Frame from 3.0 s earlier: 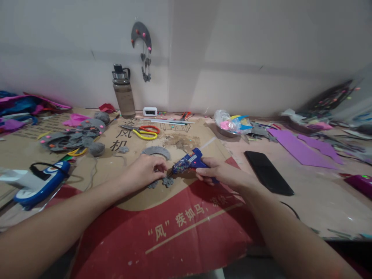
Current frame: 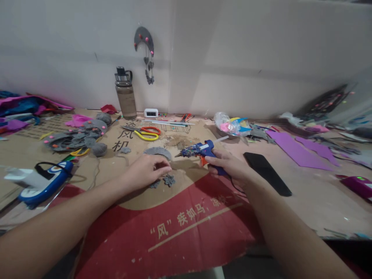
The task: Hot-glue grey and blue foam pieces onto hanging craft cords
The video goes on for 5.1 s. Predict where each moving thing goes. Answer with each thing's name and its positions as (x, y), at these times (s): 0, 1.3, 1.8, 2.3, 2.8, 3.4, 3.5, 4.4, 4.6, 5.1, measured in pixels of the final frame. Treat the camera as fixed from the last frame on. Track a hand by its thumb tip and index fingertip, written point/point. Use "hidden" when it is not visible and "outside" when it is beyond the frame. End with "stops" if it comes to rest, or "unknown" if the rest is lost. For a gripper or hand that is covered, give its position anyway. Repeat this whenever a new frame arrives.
grey foam crescent with dangling charms: (159, 151) (146, 154) (148, 154) (151, 151) (153, 151) (159, 151) (158, 151) (153, 152) stops
left hand: (170, 169)/(170, 171) (147, 139)/(149, 142) (147, 139)/(149, 142) (151, 146)/(151, 148) (152, 148)/(152, 151) (154, 149)/(154, 152) (154, 149)/(154, 151) (78, 96)/(90, 105) (100, 108)/(106, 114) (127, 123)/(130, 128)
right hand: (205, 158)/(205, 158) (151, 159)/(149, 158) (153, 156)/(152, 157) (157, 150)/(156, 152) (157, 151)/(156, 153) (159, 160)/(158, 163) (159, 160)/(157, 164) (155, 159)/(156, 161) (155, 159)/(156, 160) (158, 156)/(157, 160)

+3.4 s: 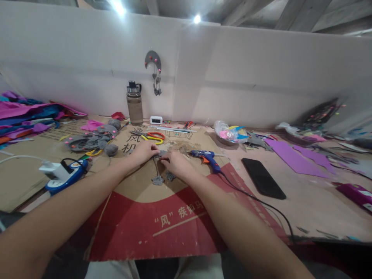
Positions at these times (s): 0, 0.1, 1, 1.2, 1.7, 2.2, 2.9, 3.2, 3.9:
grey foam crescent with dangling charms: (163, 153) (162, 153) (157, 154) (156, 155) (155, 156) (158, 155) (153, 155) (150, 156) (160, 157)
left hand: (159, 152)/(158, 154) (159, 152)/(158, 154) (102, 105)/(110, 113) (117, 115)/(121, 120) (138, 127)/(140, 132) (152, 154)/(158, 156) (152, 152)/(158, 152) (153, 145)/(155, 145) (134, 145)/(136, 146)
right hand: (163, 161)/(162, 164) (163, 161)/(161, 165) (159, 160)/(160, 162) (159, 160)/(160, 161) (162, 158)/(161, 161) (162, 159)/(161, 162) (160, 156)/(159, 159) (158, 157)/(156, 158) (137, 174)/(141, 174)

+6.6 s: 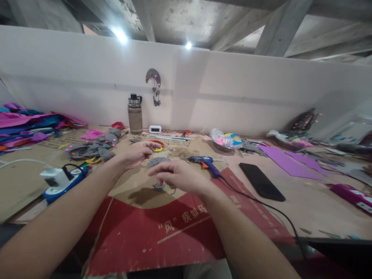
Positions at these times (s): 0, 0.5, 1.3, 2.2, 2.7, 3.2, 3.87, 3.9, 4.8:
small grey foam cutout: hidden hidden (159, 150) (150, 150) (148, 152) hidden hidden hidden hidden
short grey cord: hidden hidden (153, 203) (146, 196) (164, 155) (161, 167) (143, 178) (143, 178) (144, 182)
left hand: (154, 154)/(161, 147) (159, 150)/(158, 148) (158, 151)/(157, 147) (149, 148)/(151, 144) (154, 142)/(155, 148) (164, 157)/(162, 159) (149, 163)/(152, 165) (149, 163)/(152, 165) (139, 171)/(144, 175)
right hand: (157, 177)/(149, 177) (130, 213)/(131, 213) (166, 155)/(160, 157) (163, 190)/(162, 194) (172, 151)/(174, 154) (166, 154)/(168, 156) (155, 179)/(151, 182) (154, 180)/(150, 184) (161, 160)/(157, 162)

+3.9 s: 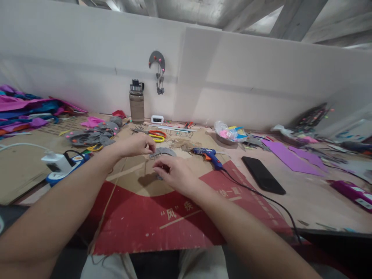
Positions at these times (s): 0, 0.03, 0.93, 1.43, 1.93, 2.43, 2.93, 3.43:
grey foam crescent with dangling charms: (164, 151) (164, 151) (157, 152) stops
short grey cord: (145, 167) (145, 167) (146, 170) (146, 170) (146, 170) (143, 172) (136, 172) hidden
left hand: (151, 152)/(154, 155) (151, 152)/(154, 155) (141, 160)/(146, 164) (142, 161)/(145, 165) (142, 161)/(146, 165) (141, 161)/(145, 164) (148, 150)/(149, 150) (152, 153)/(155, 153)
right hand: (157, 168)/(153, 171) (156, 169)/(152, 173) (163, 150)/(158, 152) (162, 151)/(158, 152) (160, 150)/(158, 150) (158, 151)/(160, 152) (163, 142)/(160, 145) (156, 155)/(156, 158)

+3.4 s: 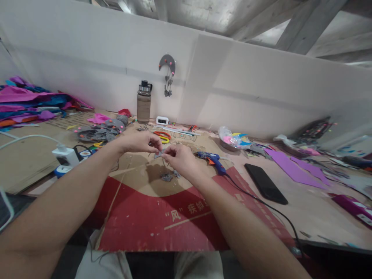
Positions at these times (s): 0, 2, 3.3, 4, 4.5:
left hand: (158, 153)/(161, 153) (153, 153)/(161, 150) (155, 170)/(152, 169) (159, 156)/(159, 153) (161, 155)/(162, 155)
right hand: (163, 155)/(162, 158) (170, 149)/(165, 151) (168, 160)/(168, 161) (163, 165)/(161, 166) (165, 162)/(163, 165)

